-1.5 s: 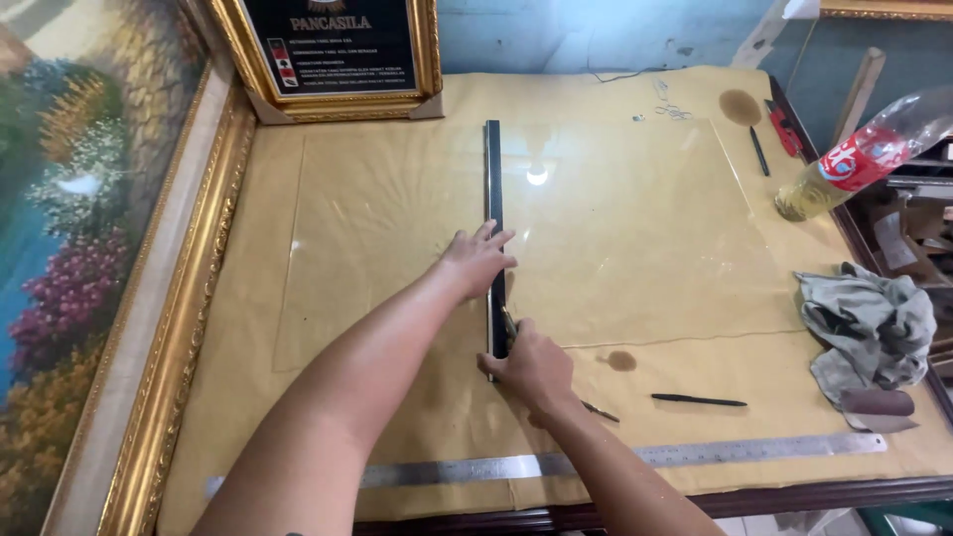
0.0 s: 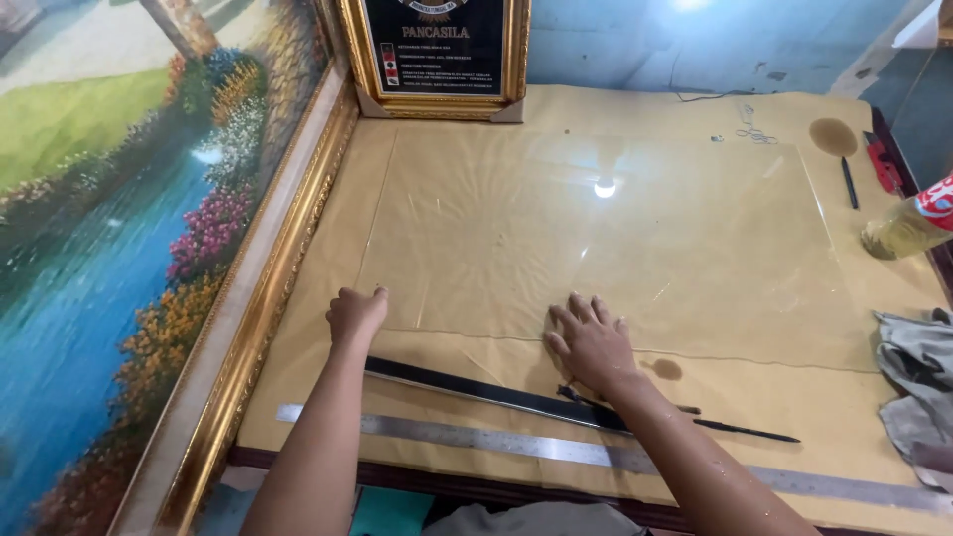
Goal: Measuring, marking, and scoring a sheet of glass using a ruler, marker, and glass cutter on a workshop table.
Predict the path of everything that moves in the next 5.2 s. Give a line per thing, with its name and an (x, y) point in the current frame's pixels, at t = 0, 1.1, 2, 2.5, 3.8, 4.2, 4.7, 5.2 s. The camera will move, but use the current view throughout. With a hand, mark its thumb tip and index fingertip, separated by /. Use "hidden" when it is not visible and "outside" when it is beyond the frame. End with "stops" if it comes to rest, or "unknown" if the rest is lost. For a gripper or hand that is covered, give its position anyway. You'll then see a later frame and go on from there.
clear glass sheet: (603, 238) (593, 236) (597, 235) (594, 236) (591, 233) (591, 235) (597, 233) (707, 239)
left hand: (384, 293)/(354, 299) (358, 269)/(354, 291) (370, 279)/(350, 294) (526, 336)/(530, 347) (507, 328)/(531, 336) (507, 330)/(531, 338) (517, 328)/(529, 336) (533, 317)/(535, 326)
right hand: (548, 335)/(551, 309) (643, 339)/(627, 347) (621, 347)/(618, 346) (619, 352)/(615, 351) (623, 334)/(617, 337) (623, 341)/(626, 346) (636, 335)/(627, 347) (595, 323)/(594, 316)

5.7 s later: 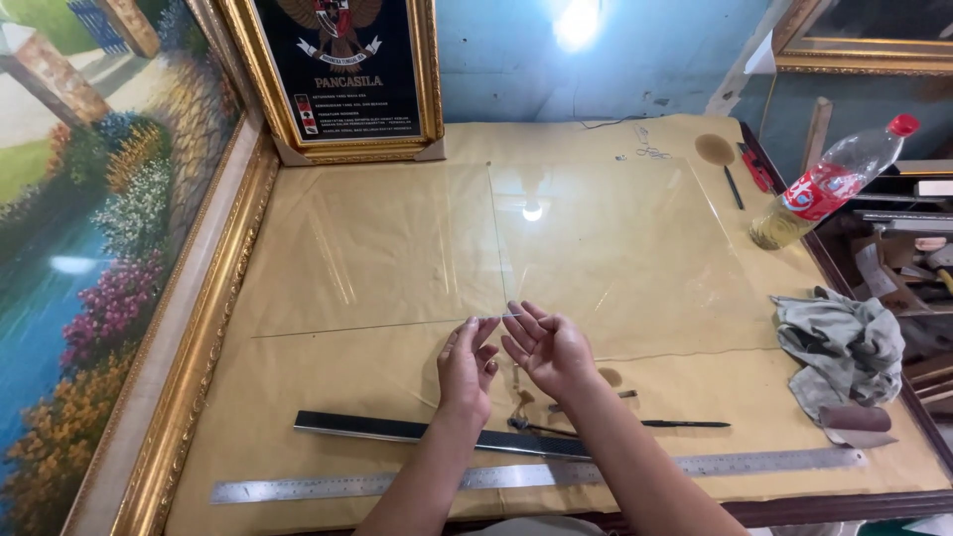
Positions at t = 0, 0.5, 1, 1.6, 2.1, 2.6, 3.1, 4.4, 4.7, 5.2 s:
clear glass offcut: (387, 246) (386, 247) (382, 253) (353, 227) (332, 161) (303, 40) (290, 16) hidden hidden hidden
left hand: (478, 317)/(481, 323) (478, 317)/(484, 320) (466, 352)/(482, 338) (448, 302)/(471, 275) (344, 248)/(343, 219) (262, 162)/(257, 132) (228, 113)/(218, 83) (424, 194)/(421, 171) (529, 311)/(528, 279) (557, 325)/(534, 297)
right hand: (540, 326)/(524, 304) (534, 336)/(522, 314) (491, 338)/(484, 280) (467, 276)/(426, 243) (472, 123)/(426, 122) outside outside (512, 177)/(513, 166) (611, 294)/(626, 269) (599, 310)/(615, 291)

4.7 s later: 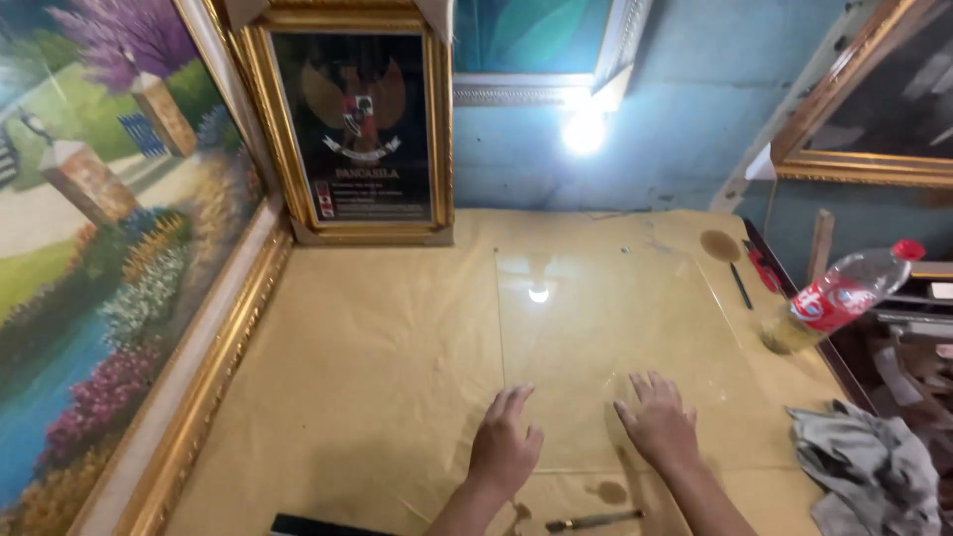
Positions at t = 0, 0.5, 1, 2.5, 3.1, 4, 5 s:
clear glass sheet: (622, 354) (627, 367) (579, 381) (560, 373) (561, 362) (567, 368) (554, 380)
left hand: (531, 424)/(532, 387) (561, 440)/(538, 403) (505, 456)/(490, 419) (495, 401)/(480, 369) (490, 366)/(474, 342) (512, 399)/(491, 366) (512, 403)/(496, 367)
right hand: (618, 403)/(634, 376) (606, 423)/(623, 400) (556, 446)/(576, 414) (586, 417)/(606, 382) (586, 413)/(617, 389) (617, 414)/(641, 384) (546, 459)/(577, 421)

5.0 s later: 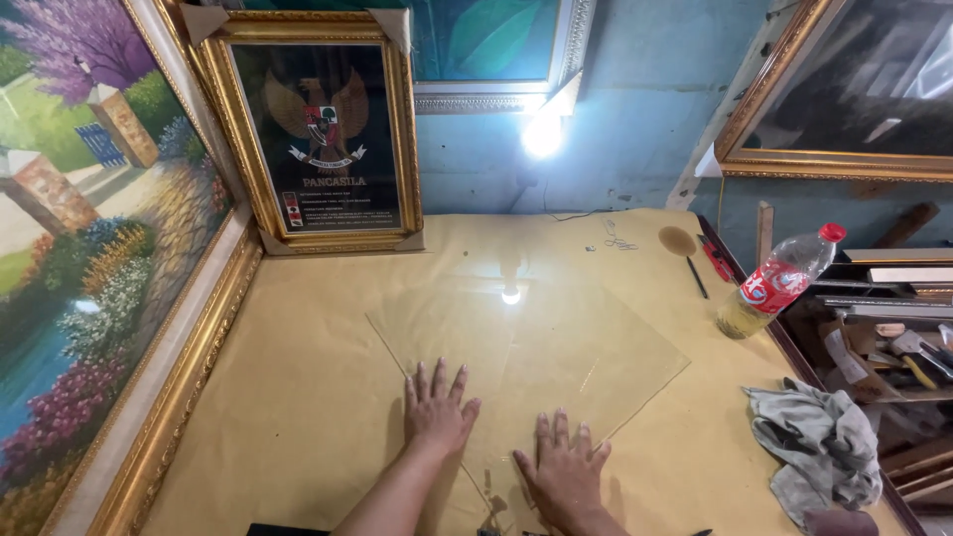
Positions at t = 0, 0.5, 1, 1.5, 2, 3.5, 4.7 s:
clear glass sheet: (518, 372) (517, 370) (509, 364) (500, 371) stops
black marker pen: outside outside outside outside outside outside (645, 495)
long steel ruler: outside outside outside outside outside (663, 458) (668, 457)
left hand: (479, 398)/(463, 364) (518, 439)/(487, 399) (456, 437)/(440, 403) (435, 450)/(424, 417) outside (384, 483)/(338, 486) (404, 477)/(349, 484)
right hand: (514, 449)/(543, 412) (552, 404)/(566, 373) (547, 448)/(544, 422) (537, 474)/(526, 447) outside (624, 472)/(623, 442) (647, 493)/(655, 487)

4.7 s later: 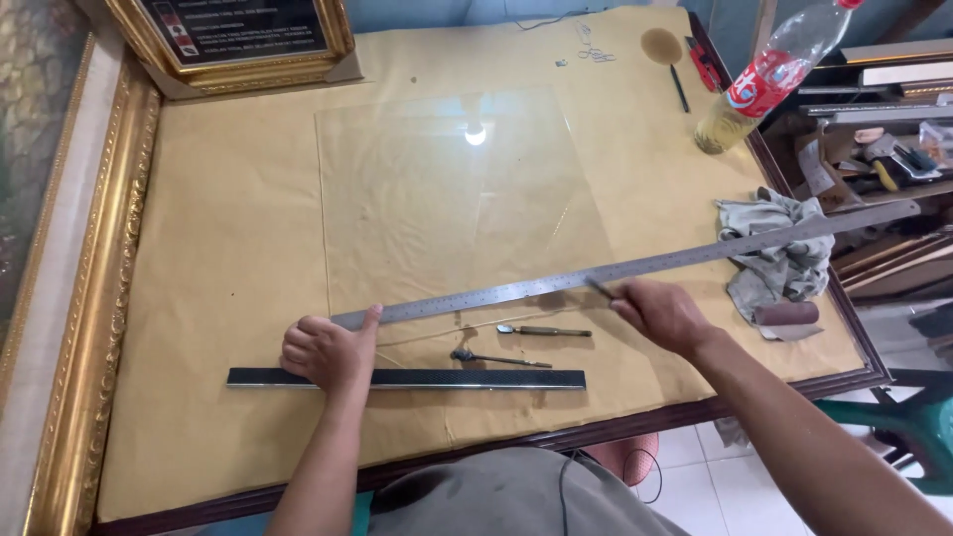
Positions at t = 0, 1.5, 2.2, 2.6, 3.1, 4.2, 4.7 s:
black marker pen: (608, 293) (545, 246) (537, 250) (549, 245) (576, 241) (593, 252) (594, 257)
right hand: (611, 302)/(619, 297) (518, 253)/(519, 252) (514, 259)/(503, 259) (524, 252)/(514, 253) (549, 244)/(541, 250) (563, 244)/(561, 256) (563, 243)/(566, 265)

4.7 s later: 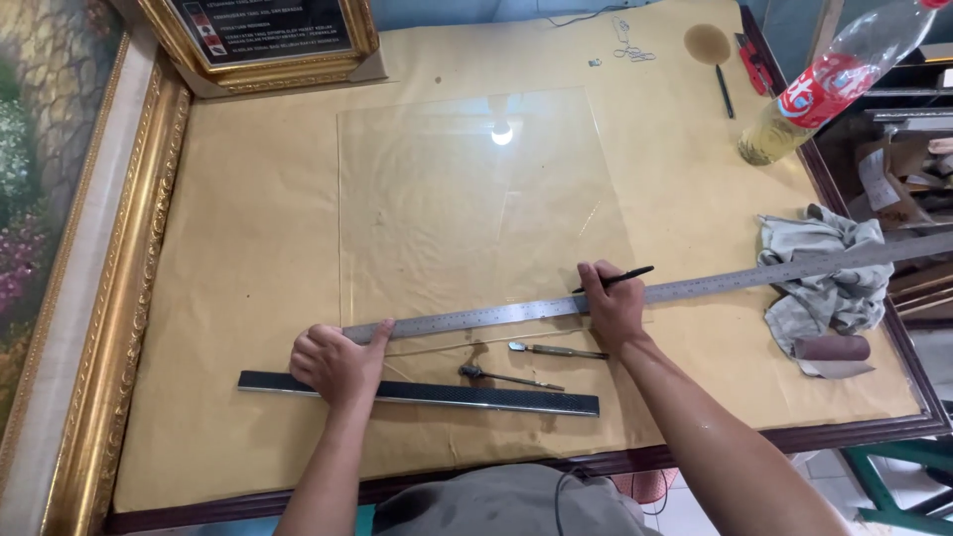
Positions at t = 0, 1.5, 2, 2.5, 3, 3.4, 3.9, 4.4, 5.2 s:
black marker pen: (614, 280) (607, 278) (604, 282) (605, 279) (641, 278) (659, 271) (686, 325) (648, 329) (662, 367)
long steel ruler: (655, 293) (655, 291) (653, 292) (655, 293) (665, 294) (661, 271) (671, 313) (647, 324) (649, 362)
left hand: (390, 330)/(332, 337) (389, 328)/(332, 336) (389, 329)/(331, 336) (389, 328)/(332, 336) (384, 328)/(329, 337) (349, 306)/(305, 319) (470, 279)/(438, 247) (575, 284)/(553, 257) (562, 268)/(543, 255)
right hand: (581, 264)/(583, 288) (575, 268)/(581, 292) (573, 268)/(580, 293) (573, 269)/(581, 294) (609, 261)/(612, 258) (622, 285)/(627, 266) (648, 314)/(666, 292) (627, 319)/(647, 296) (631, 363)/(657, 342)

